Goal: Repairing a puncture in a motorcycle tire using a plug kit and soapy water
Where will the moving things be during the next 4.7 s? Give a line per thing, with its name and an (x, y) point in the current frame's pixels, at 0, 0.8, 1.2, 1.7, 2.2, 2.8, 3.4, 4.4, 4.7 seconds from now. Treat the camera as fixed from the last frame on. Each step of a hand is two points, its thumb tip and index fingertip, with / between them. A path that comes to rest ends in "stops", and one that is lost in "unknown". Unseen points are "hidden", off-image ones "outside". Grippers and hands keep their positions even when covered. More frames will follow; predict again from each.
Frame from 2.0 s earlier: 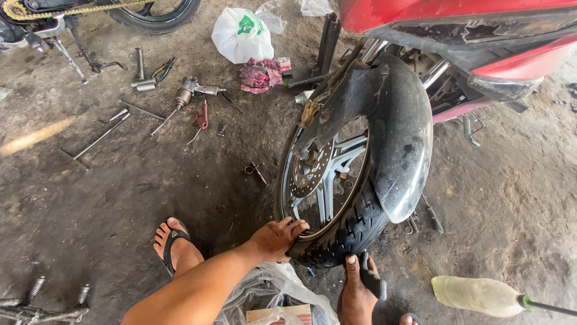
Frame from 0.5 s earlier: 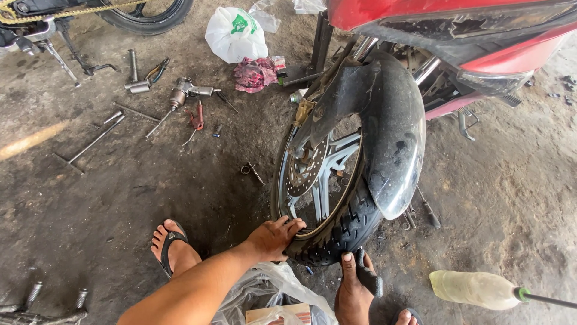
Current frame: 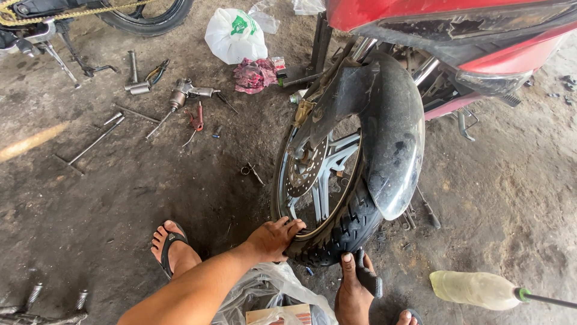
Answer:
T-handle tire reamer tool: (368, 278) (367, 278) (368, 279) (368, 279) (369, 279) (369, 277) (375, 261) (365, 269) (359, 268)
motorcycle front wheel with black tire: (326, 190) (326, 191) (326, 193) (327, 193) (327, 192) (327, 191) (321, 208) (334, 221) (334, 224)
left hand: (291, 246)/(301, 226) (291, 248)/(301, 227) (291, 249)/(301, 227) (289, 252)/(302, 227) (289, 253)/(302, 227) (290, 249)/(303, 228) (309, 260)/(319, 213) (358, 229)/(351, 181) (357, 231)/(346, 183)
right hand: (347, 257)/(349, 245) (348, 257)/(347, 248) (348, 258)/(348, 247) (348, 258)/(348, 247) (348, 258)/(350, 246) (349, 257)/(349, 247) (368, 247)/(356, 245) (359, 255)/(344, 258) (350, 258)/(342, 259)

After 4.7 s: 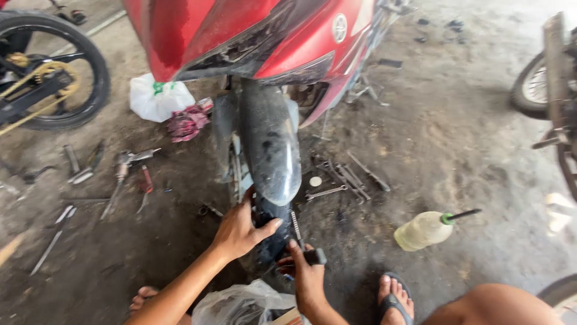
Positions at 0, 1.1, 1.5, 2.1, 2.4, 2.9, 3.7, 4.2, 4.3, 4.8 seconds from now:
T-handle tire reamer tool: (307, 250) (297, 254) (296, 254) (297, 254) (297, 254) (297, 256) (296, 253) (310, 261) (302, 265) (278, 268)
motorcycle front wheel with black tire: (267, 224) (262, 229) (262, 230) (263, 231) (263, 230) (260, 234) (262, 229) stops
right hand: (295, 245)/(292, 249) (286, 248)/(286, 254) (286, 249)/(287, 255) (286, 250)/(286, 255) (286, 249)/(286, 254) (286, 251)/(285, 256) (286, 248)/(285, 255) (281, 258)/(285, 268) (282, 258)/(287, 269) (256, 267)/(263, 277)

